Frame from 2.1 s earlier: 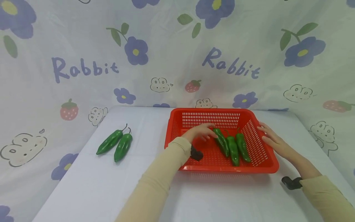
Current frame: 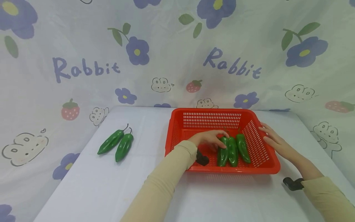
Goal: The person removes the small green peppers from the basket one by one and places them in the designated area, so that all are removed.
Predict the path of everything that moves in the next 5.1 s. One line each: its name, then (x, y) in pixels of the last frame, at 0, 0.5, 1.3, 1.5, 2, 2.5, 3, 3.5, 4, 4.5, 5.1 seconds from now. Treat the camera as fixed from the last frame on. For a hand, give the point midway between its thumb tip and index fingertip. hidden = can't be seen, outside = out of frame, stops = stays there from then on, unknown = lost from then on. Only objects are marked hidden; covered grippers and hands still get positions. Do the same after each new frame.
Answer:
green pepper: (224, 152) (225, 148) (218, 136) (213, 133) (206, 129) (199, 126) (187, 120) (173, 119) (158, 122) (149, 126) (142, 132)
left hand: (222, 144) (224, 139) (214, 125) (210, 123) (203, 117) (194, 114) (182, 108) (166, 107) (151, 109) (143, 113) (136, 119)

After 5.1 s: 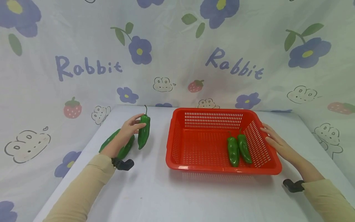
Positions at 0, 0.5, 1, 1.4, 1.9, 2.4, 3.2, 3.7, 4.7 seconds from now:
green pepper: (144, 131) (142, 139) (142, 145) stops
left hand: (137, 119) (136, 127) (138, 134) (138, 136) (136, 136) (135, 132) (140, 112) (150, 103) (182, 105)

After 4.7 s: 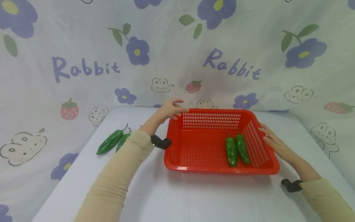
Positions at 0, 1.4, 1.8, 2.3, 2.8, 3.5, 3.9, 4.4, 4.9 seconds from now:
left hand: (180, 106) (217, 132) (222, 139) (228, 143) (228, 144) (227, 144) (226, 146) (227, 148) (228, 152)

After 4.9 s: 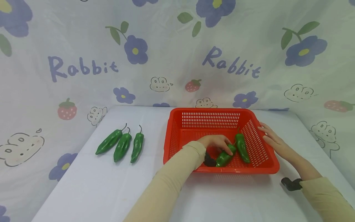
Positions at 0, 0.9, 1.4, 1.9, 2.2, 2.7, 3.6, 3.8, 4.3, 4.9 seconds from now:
green pepper: (226, 156) (224, 153) (219, 145) (209, 136) (203, 128) (190, 123) (157, 130) (149, 135) (122, 141) (106, 151)
left hand: (227, 151) (227, 147) (222, 139) (212, 127) (204, 118) (190, 110) (154, 117) (146, 122) (119, 125) (104, 138)

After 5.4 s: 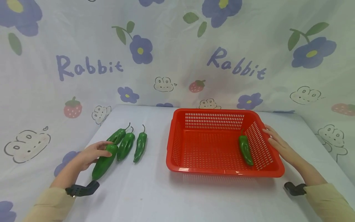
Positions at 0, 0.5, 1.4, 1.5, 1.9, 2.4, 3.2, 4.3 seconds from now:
green pepper: (105, 162) (101, 170) stops
left hand: (105, 150) (101, 157) (96, 157) (96, 156) (94, 149) (112, 129) (164, 110) (219, 120)

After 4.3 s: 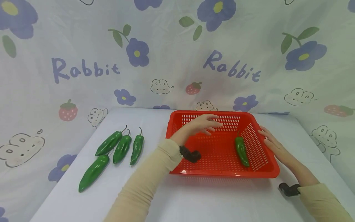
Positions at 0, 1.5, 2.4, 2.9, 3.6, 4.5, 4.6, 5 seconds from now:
green pepper: (241, 152) (242, 151) (245, 155) (247, 155) (248, 143) (228, 119) (225, 117) (214, 115)
left hand: (215, 122) (234, 144) (241, 147) (243, 145) (242, 131) (223, 106) (221, 104) (209, 101)

